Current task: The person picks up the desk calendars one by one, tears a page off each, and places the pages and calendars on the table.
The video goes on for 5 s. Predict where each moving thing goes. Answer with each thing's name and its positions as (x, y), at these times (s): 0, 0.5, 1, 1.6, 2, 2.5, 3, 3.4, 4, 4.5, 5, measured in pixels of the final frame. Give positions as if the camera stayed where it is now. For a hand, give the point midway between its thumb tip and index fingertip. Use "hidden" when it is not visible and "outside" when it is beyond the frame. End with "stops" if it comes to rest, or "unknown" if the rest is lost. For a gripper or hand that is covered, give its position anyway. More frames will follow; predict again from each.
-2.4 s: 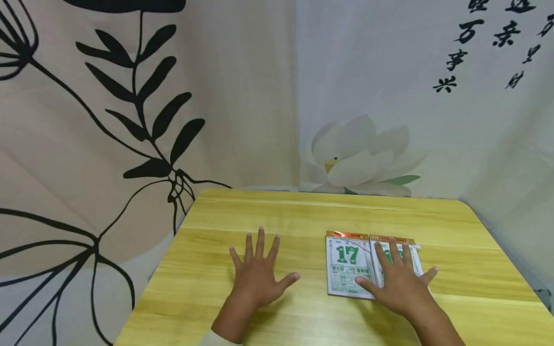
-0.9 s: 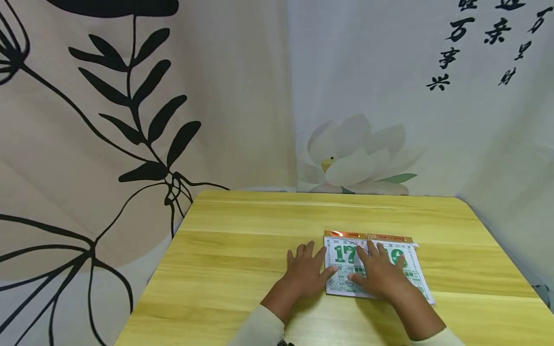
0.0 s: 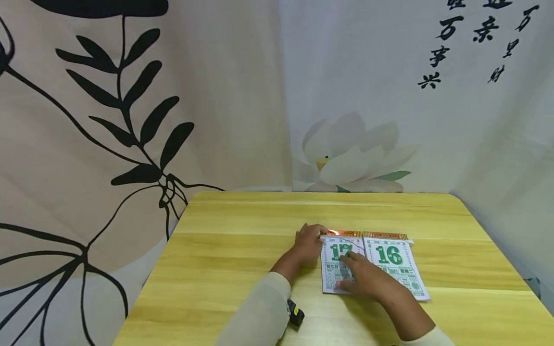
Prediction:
tear-off calendar with red-gold binding: (341, 260) (340, 261) (340, 262) (339, 263) (337, 259) (327, 245) (317, 248) (320, 251) (314, 244) stops
calendar page with green number 17: (341, 263) (340, 264) (340, 265) (339, 266) (337, 262) (328, 248) (318, 251) (321, 253) (315, 245) stops
left hand: (319, 234) (322, 235) (325, 230) (325, 229) (316, 223) (301, 217) (291, 227) (293, 231) (285, 224) (283, 223) (280, 224)
right hand: (333, 270) (331, 272) (331, 272) (331, 274) (328, 270) (321, 259) (314, 260) (319, 252) (327, 256) (333, 250) (313, 261)

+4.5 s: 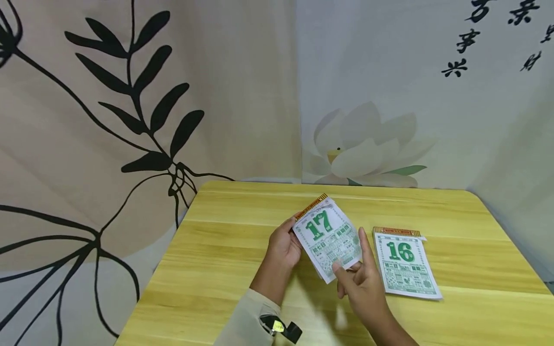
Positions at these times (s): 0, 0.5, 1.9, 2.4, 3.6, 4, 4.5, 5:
tear-off calendar with red-gold binding: (324, 237) (322, 236) (311, 242) (311, 244) (309, 246) (310, 247) (310, 248) (299, 244)
calendar page with green number 17: (327, 239) (328, 237) (313, 240) (313, 239) (324, 234) (330, 233) (336, 230) (374, 221)
left hand: (292, 215) (289, 216) (283, 215) (283, 215) (281, 217) (282, 217) (283, 217) (271, 216)
right hand: (343, 245) (322, 255) (314, 251) (318, 248) (328, 243) (335, 241) (342, 237) (376, 224)

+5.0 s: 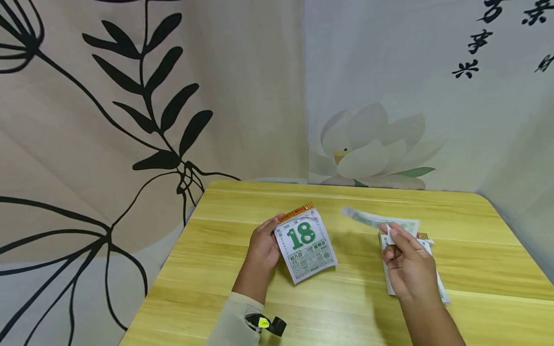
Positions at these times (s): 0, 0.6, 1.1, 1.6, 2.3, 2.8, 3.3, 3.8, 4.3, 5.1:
tear-off calendar with red-gold binding: (305, 243) (291, 241) (282, 248) (280, 252) stops
calendar page with green number 17: (380, 222) (359, 225) (346, 229) (336, 230) (336, 240) (326, 245) stops
left hand: (277, 216) (265, 213) (260, 213) (259, 214) (262, 215) (263, 213) (264, 213) (263, 212) (265, 212) (298, 221)
right hand: (382, 225) (374, 227) (358, 228) (344, 231) (323, 244) (309, 252) (302, 257) (301, 261) (299, 265) (334, 245)

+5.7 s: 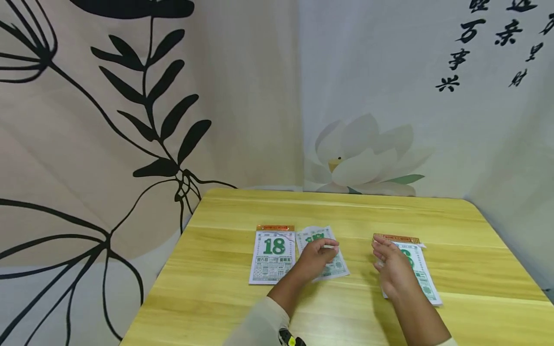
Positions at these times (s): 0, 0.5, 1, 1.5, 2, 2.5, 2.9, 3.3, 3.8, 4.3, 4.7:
tear-off calendar with red-gold binding: (414, 267) (414, 267) (414, 267) (402, 269) (402, 269) (397, 266) (396, 262) (396, 263) (386, 265) (374, 269) (365, 268)
calendar page with green number 16: (415, 270) (415, 270) (415, 270) (403, 271) (403, 272) (397, 268) (396, 265) (396, 265) (387, 268) (375, 272) (366, 271)
left hand: (333, 246) (363, 258) (373, 256) (383, 264) (389, 270) (385, 270) (385, 270) (378, 260) (355, 231) (345, 230) (336, 228)
right hand: (367, 237) (388, 239) (405, 244) (403, 252) (407, 254) (408, 249) (406, 251) (403, 249) (390, 248) (377, 250) (368, 252)

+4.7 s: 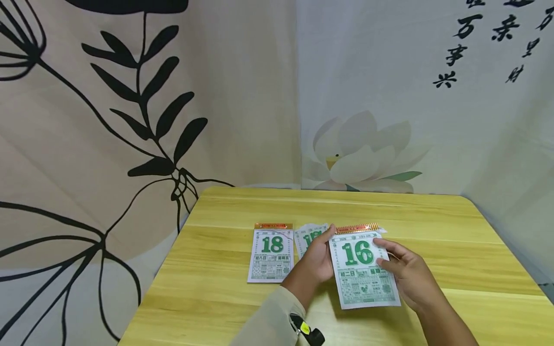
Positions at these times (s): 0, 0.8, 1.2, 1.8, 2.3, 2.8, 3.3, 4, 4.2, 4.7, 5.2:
tear-off calendar with red-gold binding: (364, 266) (345, 245) (348, 246) (346, 245) (346, 247) (347, 252) (348, 254) stops
calendar page with green number 16: (364, 269) (346, 247) (349, 248) (349, 245) (350, 246) (348, 247) (349, 244) (350, 241) (358, 239) (438, 223) (415, 218)
left hand: (334, 226) (316, 212) (317, 214) (313, 214) (314, 214) (319, 219) stops
right hand: (366, 250) (337, 267) (343, 260) (365, 247) (335, 266) (340, 260) (348, 256) (366, 246) (380, 240) (433, 235) (426, 235)

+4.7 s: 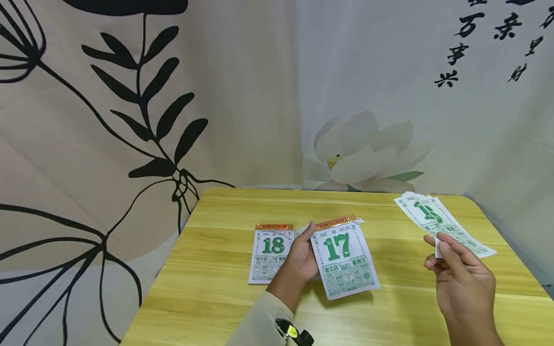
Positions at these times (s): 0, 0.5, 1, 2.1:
tear-off calendar with red-gold binding: (344, 258) (347, 258) (355, 262) (369, 258)
calendar page with green number 16: (440, 224) (417, 218) (418, 221) (412, 241)
left hand: (315, 221) (318, 222) (330, 223) (350, 234)
right hand: (435, 236) (428, 236) (429, 239) (415, 249)

